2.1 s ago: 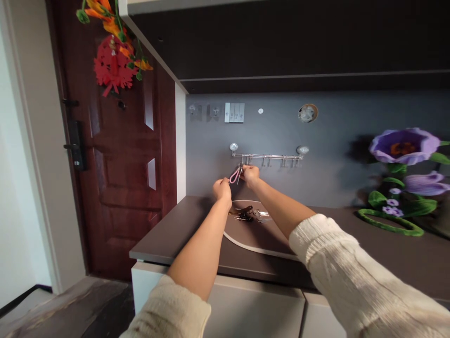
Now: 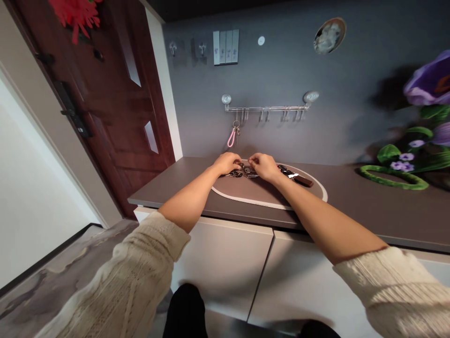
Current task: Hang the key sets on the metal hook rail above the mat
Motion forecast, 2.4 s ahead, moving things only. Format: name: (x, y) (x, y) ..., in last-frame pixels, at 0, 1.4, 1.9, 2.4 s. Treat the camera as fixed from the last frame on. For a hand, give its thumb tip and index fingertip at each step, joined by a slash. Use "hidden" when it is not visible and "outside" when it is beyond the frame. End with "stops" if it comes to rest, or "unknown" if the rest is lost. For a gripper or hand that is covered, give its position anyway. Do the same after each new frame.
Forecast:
key set with large ring and brown strap: (245, 170) (245, 160) (248, 157) (250, 158)
left hand: (240, 167)/(242, 164) (240, 147)/(242, 151) (245, 152)/(248, 152) (239, 148)/(240, 152)
right hand: (251, 161)/(248, 162) (250, 151)/(248, 152) (254, 146)/(253, 148) (260, 142)/(258, 145)

